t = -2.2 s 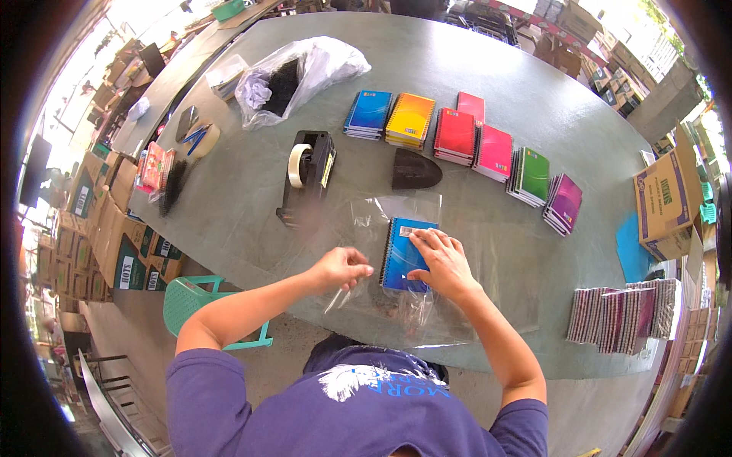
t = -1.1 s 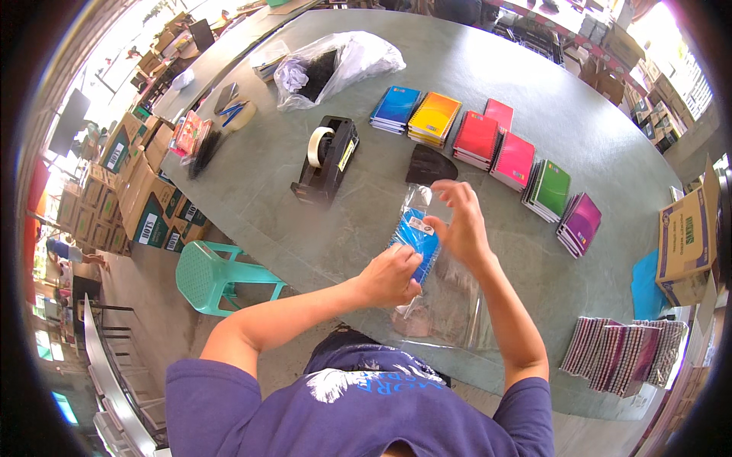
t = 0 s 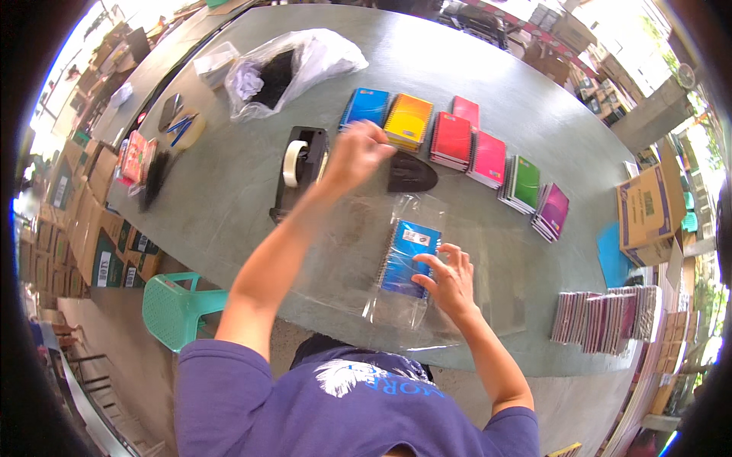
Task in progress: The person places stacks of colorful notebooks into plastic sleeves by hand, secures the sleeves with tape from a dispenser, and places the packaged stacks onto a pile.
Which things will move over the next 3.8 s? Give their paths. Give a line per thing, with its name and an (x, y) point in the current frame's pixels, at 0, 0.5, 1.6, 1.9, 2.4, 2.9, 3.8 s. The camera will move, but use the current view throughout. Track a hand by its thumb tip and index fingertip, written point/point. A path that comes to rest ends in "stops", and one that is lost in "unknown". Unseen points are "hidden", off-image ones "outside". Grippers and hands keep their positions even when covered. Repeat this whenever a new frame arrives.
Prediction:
left hand: (377, 154)/(370, 147) (302, 220)/(291, 207) (403, 251)/(380, 228) (401, 272)/(386, 220) (400, 282)/(403, 231) (372, 285)/(376, 264) (398, 301)/(412, 296)
right hand: (415, 279)/(418, 261) (417, 277)/(424, 241) (410, 274)/(430, 231) (421, 281)/(444, 234) (413, 290)/(444, 245) (420, 298)/(418, 276) (425, 288)/(421, 272)

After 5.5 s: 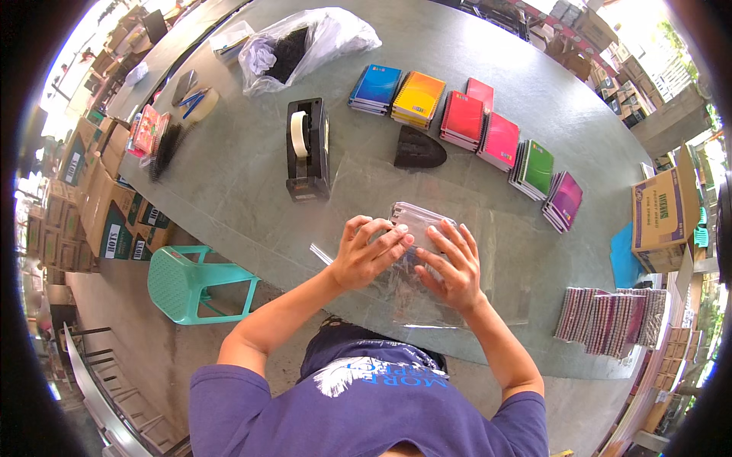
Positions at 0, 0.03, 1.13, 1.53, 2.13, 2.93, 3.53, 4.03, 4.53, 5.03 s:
stack of spiral notebooks with blue cover: (419, 232) (419, 232) (420, 228) (417, 226) (422, 238) (451, 241) (443, 241) (440, 239) (438, 245) (434, 240)
clear plastic wrapping sheet: (419, 232) (419, 232) (420, 228) (417, 226) (421, 238) (451, 244) (443, 241) (439, 242) (439, 245) (434, 238)
left hand: (395, 255)/(407, 240) (395, 255)/(407, 240) (385, 244)/(385, 252) (404, 256)/(387, 264) (419, 274)/(405, 207) (417, 233)/(439, 209) (418, 261)/(421, 246) (416, 237)/(415, 232) (432, 225)/(431, 222) (390, 252)/(406, 241)
right hand: (420, 265)/(419, 252) (419, 264)/(420, 252) (422, 244)/(426, 225) (422, 227)/(431, 189) (441, 268)/(461, 216) (508, 247)/(518, 219) (454, 276)/(470, 258) (441, 270)/(436, 249) (433, 269)/(436, 253) (431, 277)/(433, 256)

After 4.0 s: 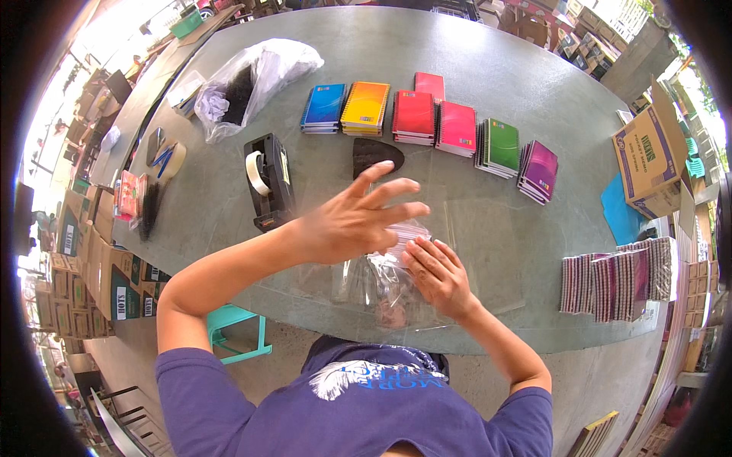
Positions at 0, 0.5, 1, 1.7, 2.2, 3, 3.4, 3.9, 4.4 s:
left hand: (377, 248)/(374, 244) (392, 232)/(390, 230) (361, 267)/(371, 253) (396, 255)/(395, 225) (380, 270)/(391, 250) (257, 194)/(263, 207) (272, 241)/(273, 248) (397, 264)/(390, 264) (390, 279)/(398, 236)
right hand: (416, 273)/(403, 255) (408, 274)/(404, 258) (407, 282)/(402, 261) (402, 250)/(413, 236) (416, 271)/(405, 249) (410, 267)/(388, 242) (407, 266)/(389, 241) (402, 274)/(391, 234) (420, 232)/(424, 224)

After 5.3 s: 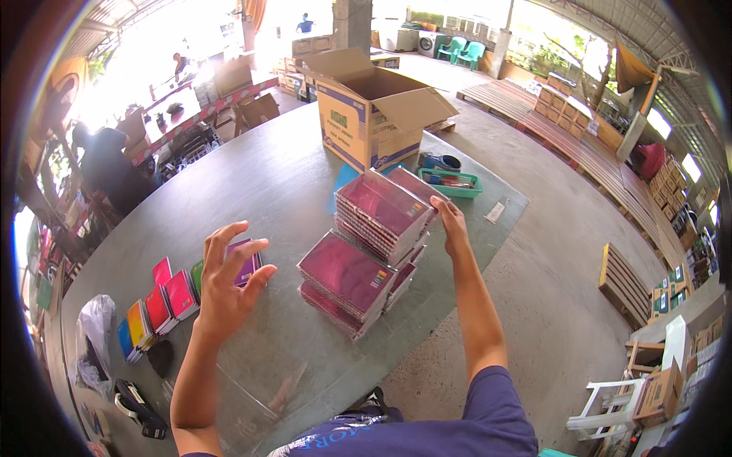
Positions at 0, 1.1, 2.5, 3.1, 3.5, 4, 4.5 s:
stack of spiral notebooks with blue cover: (383, 214) (433, 175) hidden hidden hidden hidden hidden
clear plastic wrapping sheet: (383, 214) (433, 175) hidden hidden hidden hidden hidden
stack of assorted colorful spiral notebooks: hidden hidden (176, 314) (193, 335) (200, 336) (209, 338) (231, 339)
left hand: (272, 269)/(256, 241) (420, 152)/(401, 142) (154, 313)/(155, 314) (153, 330)/(148, 324) (175, 340)/(176, 329) (203, 358)/(201, 350) (218, 349)/(219, 342)
right hand: (433, 200)/(431, 203) (476, 180)/(479, 172) (174, 311)/(178, 310) (191, 332)/(192, 327) (197, 330)/(200, 330) (207, 336)/(208, 336) (231, 332)/(229, 332)

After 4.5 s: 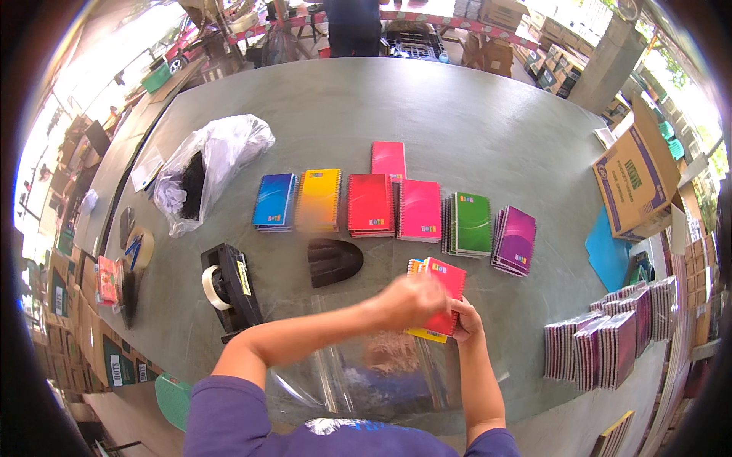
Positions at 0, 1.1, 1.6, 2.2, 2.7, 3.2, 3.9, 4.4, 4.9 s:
stack of assorted colorful spiral notebooks: (437, 298) (459, 318) (411, 298) (469, 326) (468, 369) (368, 367) (376, 386) (383, 384) (305, 368)
left hand: (427, 308)/(435, 302) (362, 223)/(360, 208) (317, 219)/(323, 193) (506, 250)/(512, 238) (434, 399)/(466, 390) (372, 387)/(351, 335) (374, 390)/(356, 360) (379, 395)/(366, 360) (314, 382)/(308, 357)
right hand: (451, 296)/(435, 286) (480, 317)/(466, 305) (424, 299)/(411, 286) (486, 327)/(472, 311) (485, 350)/(454, 336) (369, 392)/(384, 336) (367, 409)/(386, 358) (367, 396)/(391, 361) (401, 346)/(409, 322)

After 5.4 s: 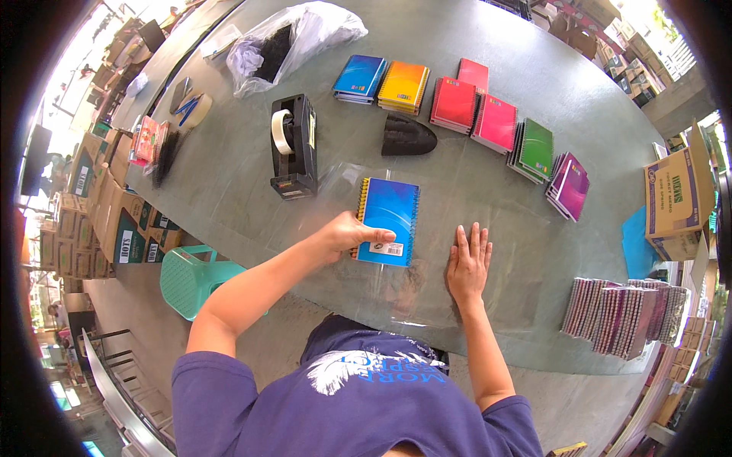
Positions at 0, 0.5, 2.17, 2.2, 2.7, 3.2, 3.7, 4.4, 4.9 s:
clear plastic wrapping sheet: (389, 246) (387, 239) (401, 246) (402, 245) (403, 243) (391, 236) (380, 228) (365, 223) (367, 222)
left hand: (393, 238)/(386, 230) (399, 244)/(387, 239) (418, 263)/(414, 265) (421, 264)/(415, 265) (411, 243)/(407, 238) (371, 198)/(365, 185) (387, 204)/(383, 182) (405, 148)/(414, 136) (382, 189)/(391, 188)
right hand: (454, 249)/(459, 229) (448, 248)/(463, 235) (428, 250)/(426, 254) (427, 249)/(426, 252) (451, 245)/(450, 254) (451, 253)/(461, 265) (416, 259)/(425, 266) (366, 258)/(380, 237) (381, 257)/(379, 235)

